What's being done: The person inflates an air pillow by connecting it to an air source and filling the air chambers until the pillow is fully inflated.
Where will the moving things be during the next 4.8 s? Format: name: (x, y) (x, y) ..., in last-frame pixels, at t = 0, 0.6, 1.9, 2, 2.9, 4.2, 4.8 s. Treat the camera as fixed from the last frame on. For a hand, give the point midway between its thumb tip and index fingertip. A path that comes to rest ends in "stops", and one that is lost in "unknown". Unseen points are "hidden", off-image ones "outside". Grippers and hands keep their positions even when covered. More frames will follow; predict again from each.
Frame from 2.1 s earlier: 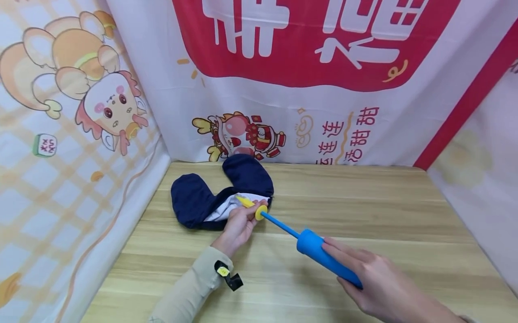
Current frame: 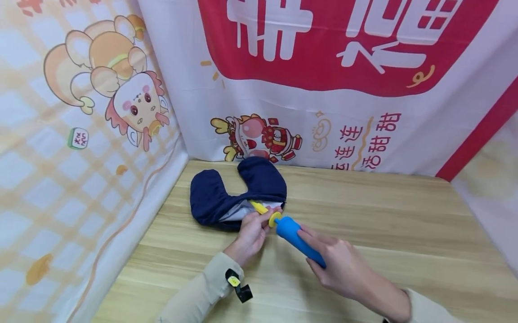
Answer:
blue hand pump with yellow nozzle: (292, 232) (315, 246) (304, 242) (294, 237) (319, 249) (307, 238) (312, 236)
right hand: (296, 245) (321, 266) (309, 257) (300, 250) (326, 267) (315, 254) (323, 253)

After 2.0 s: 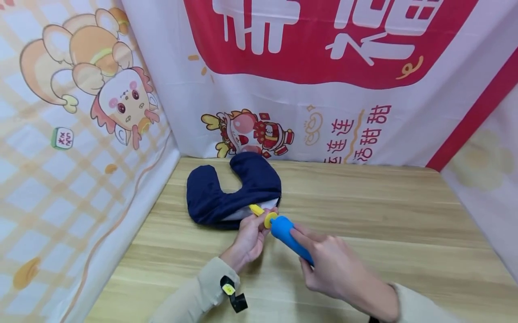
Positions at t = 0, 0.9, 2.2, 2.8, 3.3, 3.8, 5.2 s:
blue hand pump with yellow nozzle: (286, 231) (310, 243) (298, 233) (303, 231) (293, 229) (295, 231) (310, 246)
left hand: (266, 209) (261, 202) (263, 204) (258, 196) (260, 202) (256, 199) (256, 202)
right hand: (291, 245) (316, 261) (306, 248) (313, 247) (301, 243) (301, 244) (315, 259)

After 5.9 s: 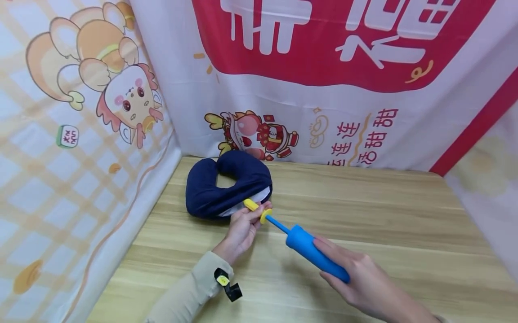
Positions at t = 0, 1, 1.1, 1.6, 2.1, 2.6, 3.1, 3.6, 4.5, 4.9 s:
blue hand pump with yellow nozzle: (302, 240) (305, 243) (314, 250) (291, 234) (310, 244) (294, 235) (305, 243) (310, 246) (330, 253) (291, 231)
right hand: (309, 256) (312, 259) (325, 268) (296, 248) (318, 260) (298, 249) (312, 258) (316, 262) (343, 269) (296, 242)

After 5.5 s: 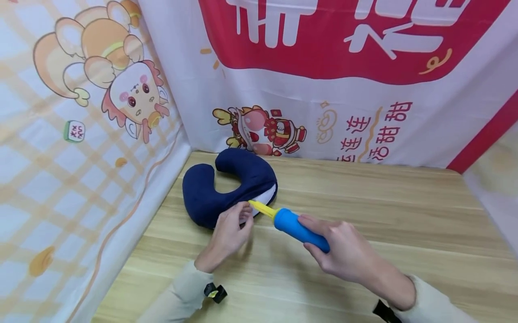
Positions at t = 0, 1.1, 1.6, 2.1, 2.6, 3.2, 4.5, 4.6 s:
navy U-shaped inflatable neck pillow: (231, 196) (236, 190) (236, 189) (234, 190) (238, 190) (251, 195) stops
blue hand pump with yellow nozzle: (294, 225) (300, 224) (303, 226) (311, 222) (361, 218) (368, 217) (366, 221) (366, 221)
left hand: (248, 210) (245, 202) (247, 205) (248, 205) (247, 200) (261, 205) (265, 213) (265, 213)
right hand: (295, 231) (284, 217) (270, 219) (276, 215) (324, 202) (334, 203) (295, 208) (288, 212)

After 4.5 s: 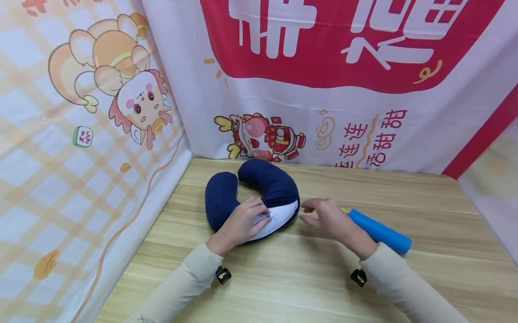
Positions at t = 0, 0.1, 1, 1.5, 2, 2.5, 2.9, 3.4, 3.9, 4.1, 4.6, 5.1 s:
left hand: (266, 217) (267, 217) (267, 218) (266, 217) (264, 215) (262, 215) (263, 214) (257, 208) (261, 210) (263, 218) (258, 227) (255, 232)
right hand: (296, 212) (289, 216) (269, 220) (268, 219) (268, 218) (268, 217) (269, 219) (272, 221) (269, 216) (271, 218) (300, 196) (290, 193)

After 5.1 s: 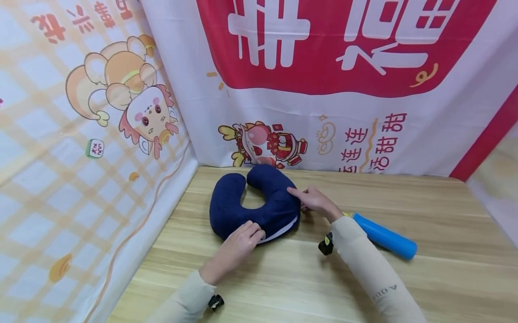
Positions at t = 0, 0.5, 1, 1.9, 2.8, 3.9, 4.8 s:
navy U-shaped inflatable neck pillow: (256, 212) (261, 217) (264, 211) (261, 195) stops
left hand: (256, 236) (238, 230) (227, 216) (259, 225) (255, 220) stops
right hand: (291, 197) (293, 214) (288, 232) (268, 210) (266, 207) (263, 212) (258, 214)

